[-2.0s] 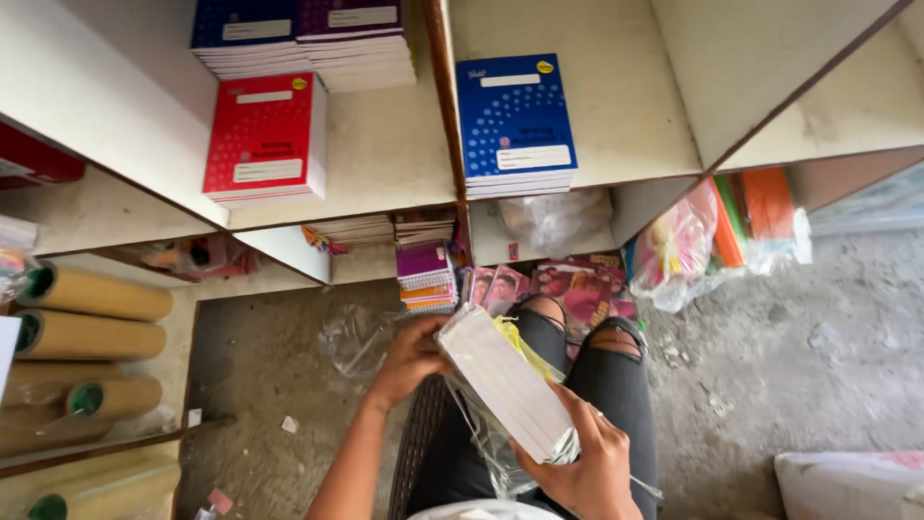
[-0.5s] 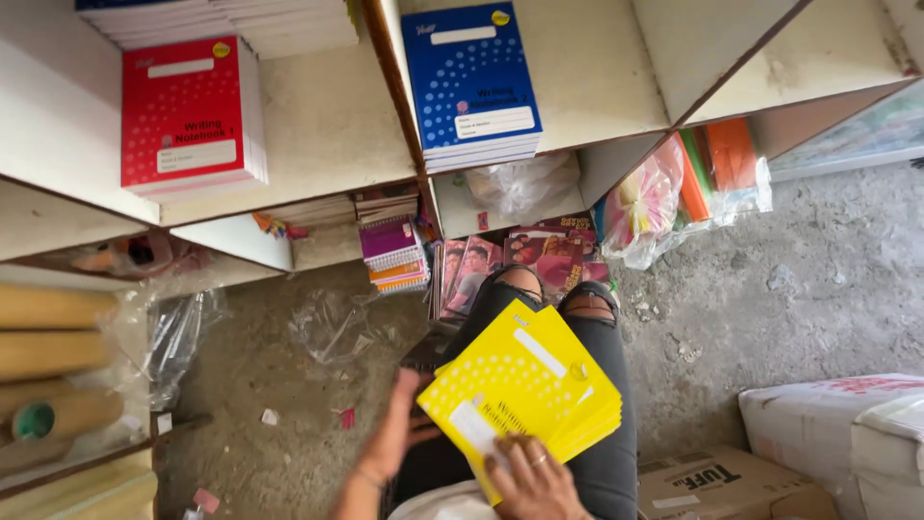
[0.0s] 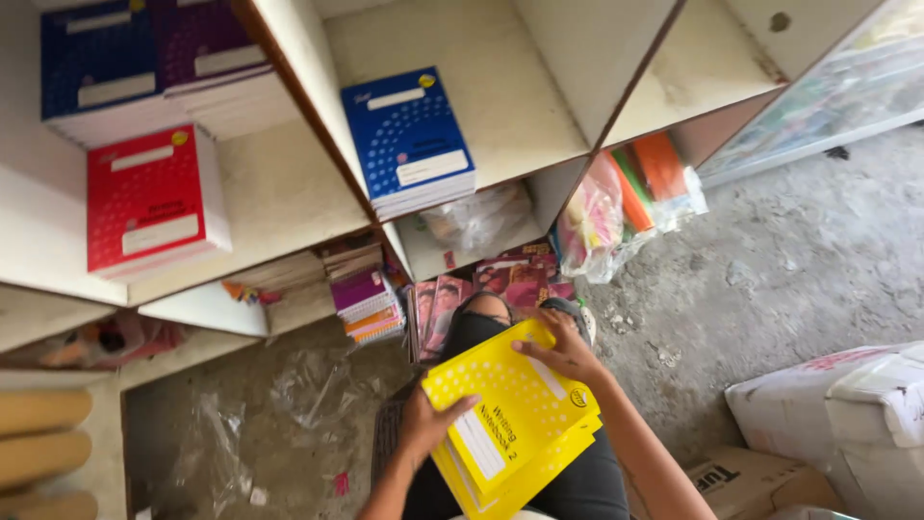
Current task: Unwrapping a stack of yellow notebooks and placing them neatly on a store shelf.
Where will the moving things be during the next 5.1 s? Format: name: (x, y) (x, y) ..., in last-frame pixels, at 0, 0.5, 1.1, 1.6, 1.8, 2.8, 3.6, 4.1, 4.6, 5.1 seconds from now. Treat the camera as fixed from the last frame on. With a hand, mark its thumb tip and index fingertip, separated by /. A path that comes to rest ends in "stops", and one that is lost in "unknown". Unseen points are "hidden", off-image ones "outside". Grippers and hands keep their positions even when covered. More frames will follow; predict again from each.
stack of yellow notebooks: (511, 416) (508, 428) (550, 442) (529, 415) (527, 437) (507, 351) (507, 351) hidden hidden hidden
stack of blue notebooks: (409, 140) (409, 140) (409, 140) (409, 140) (409, 140) (426, 111) (421, 101) (415, 83) (402, 76) (379, 41)
left hand: (475, 402)/(458, 381) (468, 429)/(447, 404) (485, 443)/(450, 347) (469, 437)/(450, 378) (471, 434)/(468, 405) (436, 186)/(441, 142) (426, 166)/(429, 124) (419, 130)/(417, 95) (404, 74)/(396, 56) (443, 115)/(447, 84)
right hand: (517, 352)/(532, 313) (533, 384)/(555, 365) (601, 437)/(616, 377) (567, 455)/(581, 418) (580, 452)/(583, 424) (488, 209)/(479, 145) (478, 192)/(471, 133) (485, 176)/(509, 123) (489, 175)/(506, 135) (488, 187)/(502, 146)

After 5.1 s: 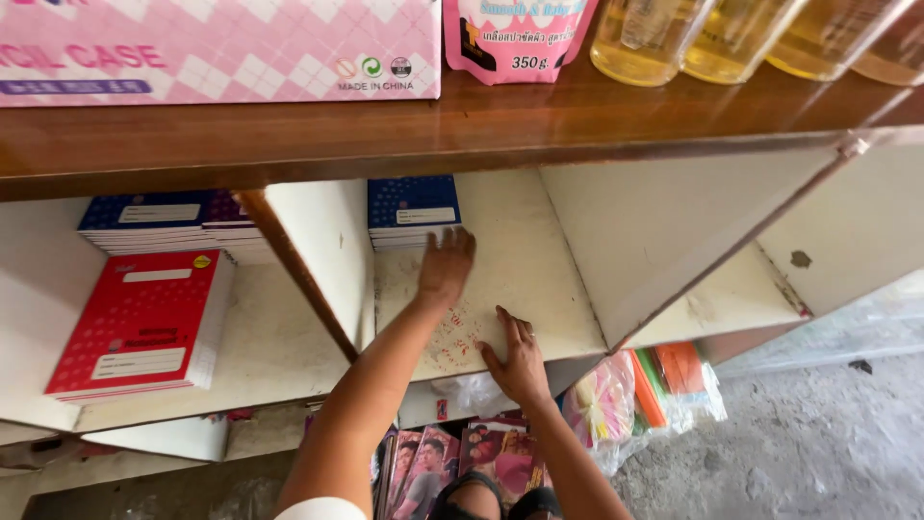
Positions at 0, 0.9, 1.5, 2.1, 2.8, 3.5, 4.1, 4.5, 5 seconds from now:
yellow writing notebook: hidden hidden outside outside (422, 368) (397, 334) stops
left hand: (452, 262)/(460, 237) outside outside outside (412, 407)/(407, 389) (421, 516)/(419, 479) outside outside/(455, 462) outside
right hand: (483, 346)/(503, 307) outside outside outside/(580, 518) (465, 418)/(493, 372) (477, 425)/(500, 379) outside outside outside

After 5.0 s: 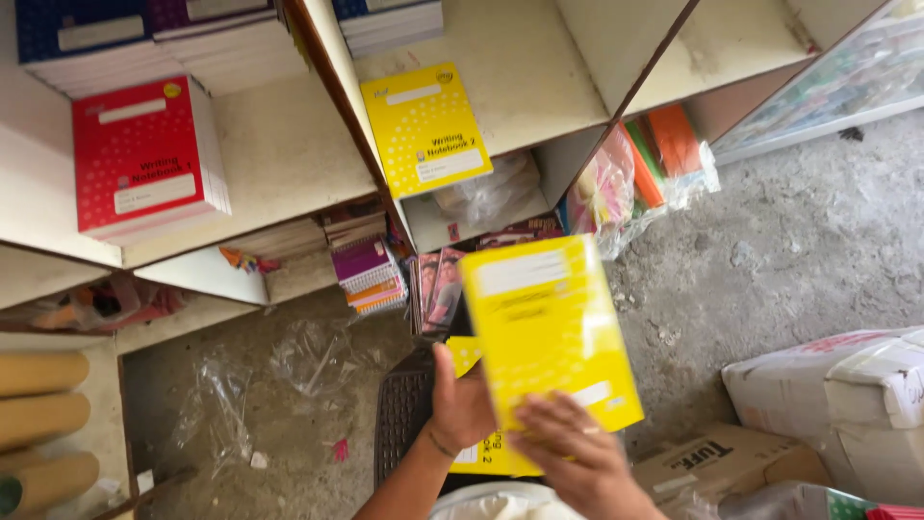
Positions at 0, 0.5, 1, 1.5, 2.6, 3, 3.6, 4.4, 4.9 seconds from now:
stack of yellow notebooks: (484, 433) (484, 433) (484, 433) (484, 433) (484, 433) (484, 433) (484, 433) (567, 361) (550, 374)
yellow writing notebook: (550, 341) (533, 394) (519, 192) (458, 150) (425, 107) (430, 112) (431, 120) stops
left hand: (440, 346)/(521, 330) (499, 430)/(516, 386) (457, 269)/(455, 227) (445, 235)/(445, 235) (404, 198)/(406, 207) (406, 199)/(408, 207) (413, 209)/(409, 217) (570, 395)/(529, 329) (552, 448)/(550, 374)
right hand: (541, 444)/(525, 420) (506, 340)/(512, 273) (553, 259)/(564, 235) (485, 219)/(516, 200) (466, 179)/(496, 148) (468, 180)/(495, 150) (485, 197)/(516, 168) (573, 340)/(572, 340) (578, 329)/(568, 341)

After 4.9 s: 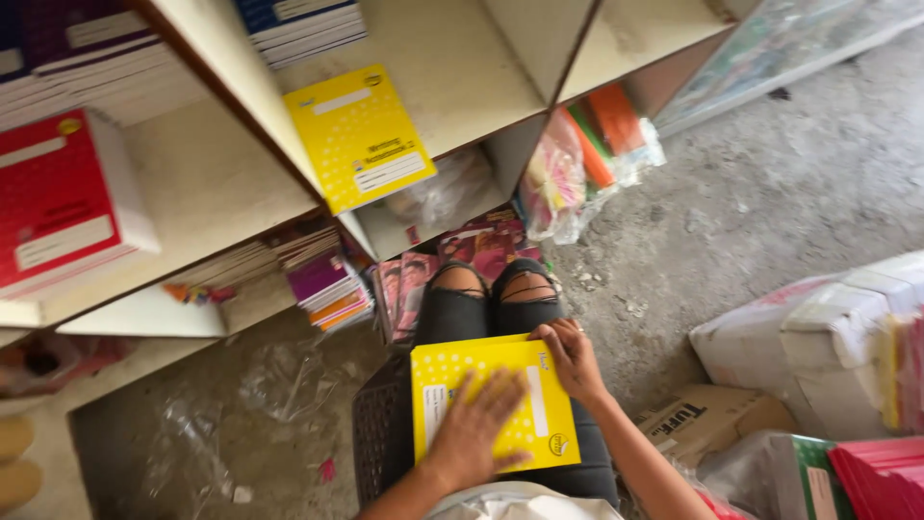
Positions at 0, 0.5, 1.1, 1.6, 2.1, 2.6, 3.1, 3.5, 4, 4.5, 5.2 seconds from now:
stack of yellow notebooks: (494, 406) (483, 410) (480, 467) stops
yellow writing notebook: (494, 404) (490, 397) (488, 399) (511, 405) (479, 327) (488, 317) (422, 236) (397, 185) (378, 148) (373, 136) (369, 132)
left hand: (529, 455)/(518, 379) (553, 437)/(528, 364) (469, 350)/(450, 325) (488, 378)/(464, 353) (435, 332)/(437, 329) (442, 321)/(446, 321) (379, 252)/(390, 255) (395, 267)/(348, 233) (364, 228)/(340, 201) (363, 215)/(344, 189) (415, 281)/(379, 249)
right hand: (542, 329)/(535, 341) (534, 335)/(544, 340) (547, 309)/(549, 315) (560, 394)/(508, 358) (517, 364)/(487, 341) (528, 335)/(497, 309) (490, 267)/(474, 240) (447, 243)/(462, 190) (424, 208)/(435, 152) (423, 194)/(434, 142) (446, 260)/(457, 199)

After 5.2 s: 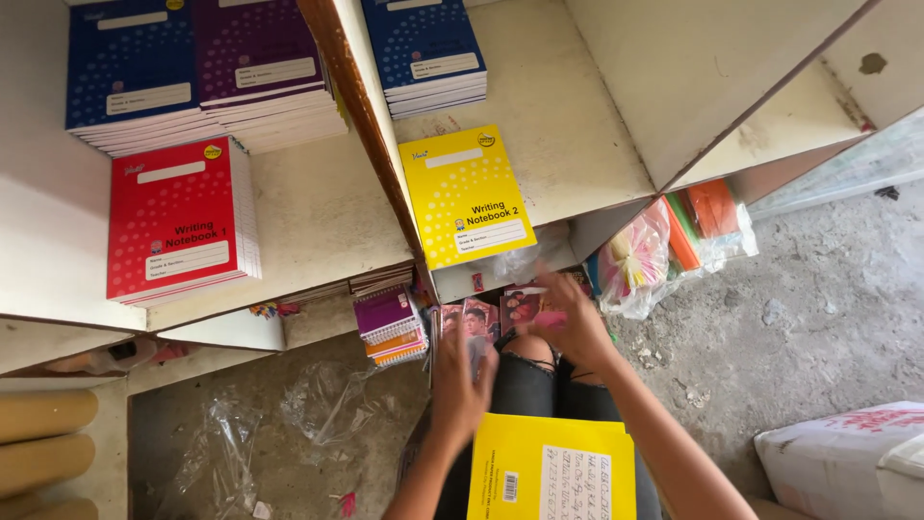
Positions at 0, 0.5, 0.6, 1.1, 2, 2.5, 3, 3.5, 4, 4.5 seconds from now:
stack of yellow notebooks: (552, 469) (546, 489) (546, 490) (552, 504) stops
yellow writing notebook: (552, 469) (546, 487) (545, 488) (556, 458) (549, 432) (563, 398) (546, 419) (532, 407) (535, 339) (481, 244)
left hand: (492, 353)/(459, 312) (600, 491)/(550, 427) (612, 503)/(558, 430) (557, 422)/(523, 365) outside/(581, 437) (550, 431)/(553, 415) (545, 403)/(510, 360) (553, 459)/(524, 388) (516, 444)/(490, 371) (472, 328)/(441, 277)
right hand: (524, 333)/(546, 275) (572, 439)/(574, 424) (571, 433)/(574, 421) (585, 394)/(599, 407) (604, 396)/(598, 385) (669, 398)/(654, 379) (592, 409)/(585, 392) (571, 388)/(573, 373) (585, 321)/(577, 318) (515, 339)/(546, 232)

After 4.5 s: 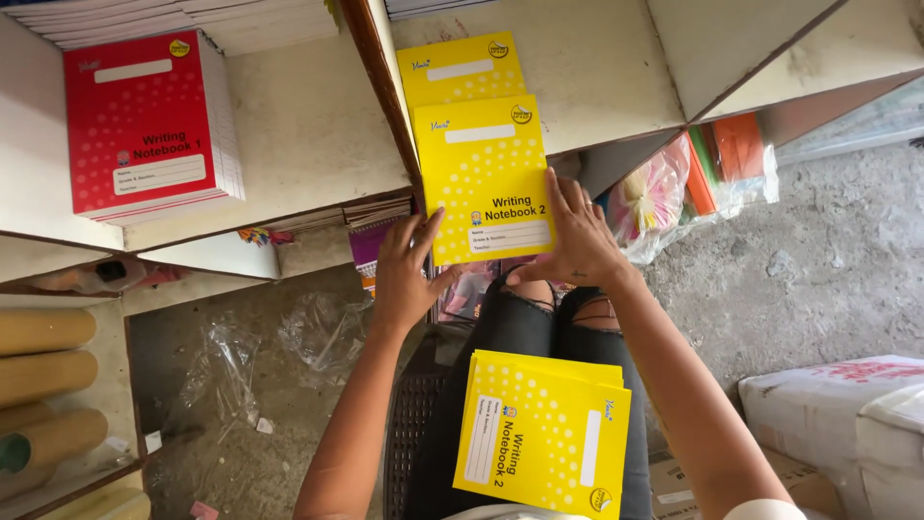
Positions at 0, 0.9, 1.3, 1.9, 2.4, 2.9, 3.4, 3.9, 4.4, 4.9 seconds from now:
yellow writing notebook: (485, 179) (476, 119) (472, 112) stops
yellow writing notebook: (541, 436) (541, 436) (541, 436) (541, 436) (546, 416) (527, 374) (540, 347) (540, 283) (517, 223) (497, 154)
left hand: (471, 269)/(440, 212) (447, 210)/(442, 186) (444, 201)/(441, 182) (504, 325)/(490, 280) (602, 419)/(560, 355) (572, 422)/(562, 335) (540, 349)/(502, 312) (488, 294)/(490, 305) (485, 285)/(457, 262) (487, 239)/(464, 201)
right hand: (516, 282)/(557, 167) (524, 200)/(548, 139) (518, 190)/(544, 138) (554, 337)/(556, 290) (568, 332)/(565, 328) (583, 320)/(586, 320) (636, 318)/(599, 315) (634, 336)/(575, 306) (564, 257)/(585, 215) (539, 193)/(564, 151)

